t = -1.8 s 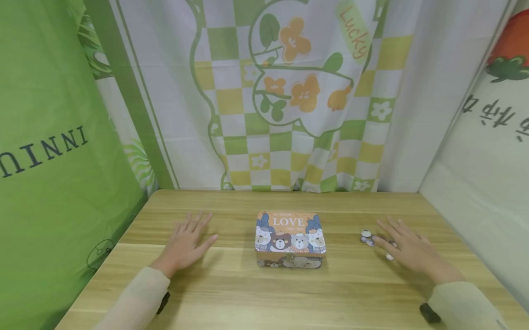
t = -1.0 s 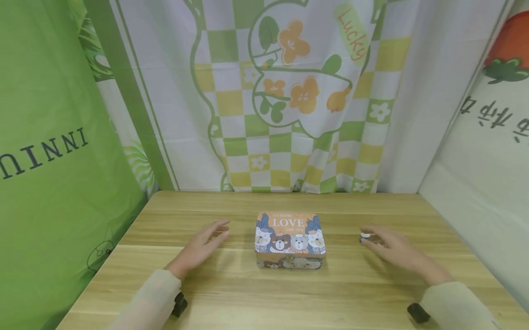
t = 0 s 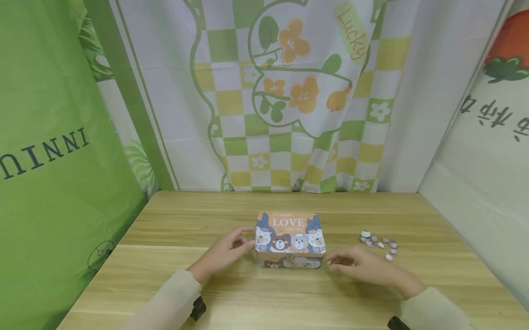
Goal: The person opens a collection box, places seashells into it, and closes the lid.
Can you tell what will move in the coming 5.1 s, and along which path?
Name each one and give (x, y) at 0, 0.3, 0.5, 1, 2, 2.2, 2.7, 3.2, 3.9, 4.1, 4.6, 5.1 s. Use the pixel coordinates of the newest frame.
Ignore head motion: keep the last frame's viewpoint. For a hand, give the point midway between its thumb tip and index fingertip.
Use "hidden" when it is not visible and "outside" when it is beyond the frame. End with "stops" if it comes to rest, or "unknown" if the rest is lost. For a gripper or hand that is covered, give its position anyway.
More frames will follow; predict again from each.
left hand: (261, 236) (262, 236) (263, 236) (263, 237) (264, 237) (263, 237) (263, 234) (263, 231) (264, 232) (264, 231) (264, 224) (264, 217)
right hand: (333, 262) (322, 268) (314, 270) (304, 269) (295, 268) (295, 268) (295, 264) (296, 256) (299, 254) (302, 250) (328, 237) (326, 216)

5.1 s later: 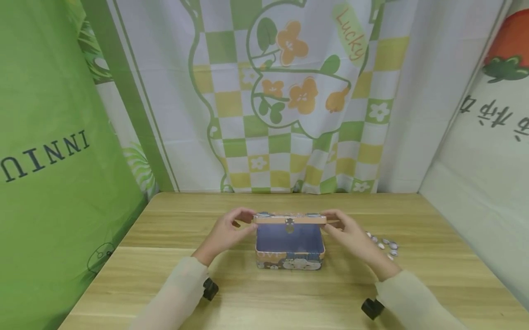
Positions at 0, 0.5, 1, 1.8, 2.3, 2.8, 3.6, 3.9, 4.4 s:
bear-print tin box with hinged lid: (289, 239) (289, 237) (289, 232) (288, 226) (288, 229) stops
left hand: (263, 218) (261, 210) (261, 200) (260, 189) (262, 193) (265, 196) (266, 222) (266, 228) (267, 231)
right hand: (326, 217) (326, 209) (325, 198) (320, 191) (315, 196) (314, 198) (322, 204) (325, 205) (335, 209)

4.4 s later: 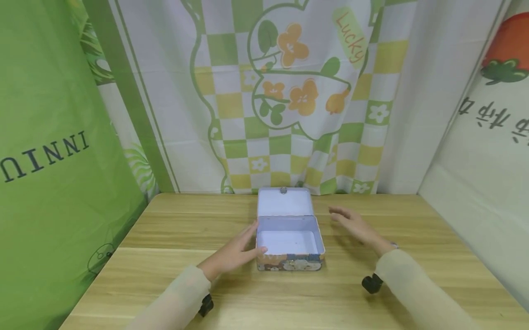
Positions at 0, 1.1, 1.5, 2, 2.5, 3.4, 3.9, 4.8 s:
larger white seashell: (366, 235) (366, 235) (366, 235) (365, 235) (365, 232) (345, 218) (314, 219) (276, 231)
right hand: (335, 210) (366, 232) (367, 234) (366, 234) (366, 231) (347, 217) (318, 218) (279, 231)

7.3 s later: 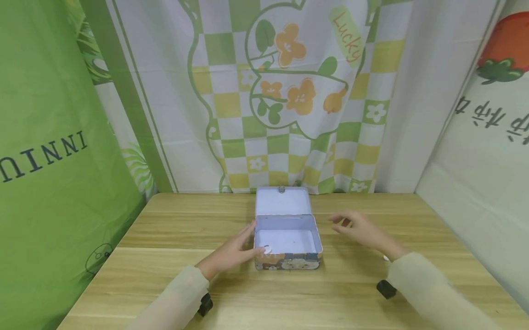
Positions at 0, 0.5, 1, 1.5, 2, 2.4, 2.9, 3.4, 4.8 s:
small purple-gray seashell: (361, 240) (361, 240) (361, 240) (360, 239) (358, 234) (348, 225) (321, 221) (294, 222) hidden
right hand: (335, 223) (354, 229) (360, 238) (361, 239) (359, 232) (349, 224) (325, 221) (299, 223) (284, 238)

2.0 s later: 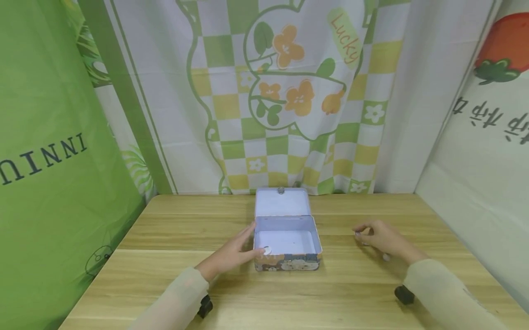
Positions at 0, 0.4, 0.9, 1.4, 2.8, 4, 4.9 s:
small purple-gray seashell: (357, 235) (347, 226) (320, 222) (294, 223) hidden hidden hidden
right hand: (358, 233) (348, 225) (324, 222) (298, 224) (283, 239) (338, 225) (369, 237)

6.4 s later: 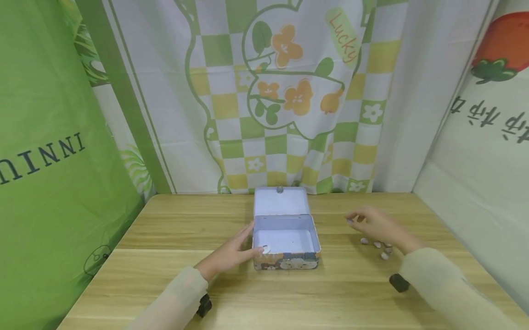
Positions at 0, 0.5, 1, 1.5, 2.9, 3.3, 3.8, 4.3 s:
small purple-gray seashell: (350, 222) (315, 217) (287, 223) (276, 232) hidden hidden hidden hidden
right hand: (350, 220) (319, 217) (290, 225) (280, 233) (308, 219) (328, 222) (355, 234) (365, 241)

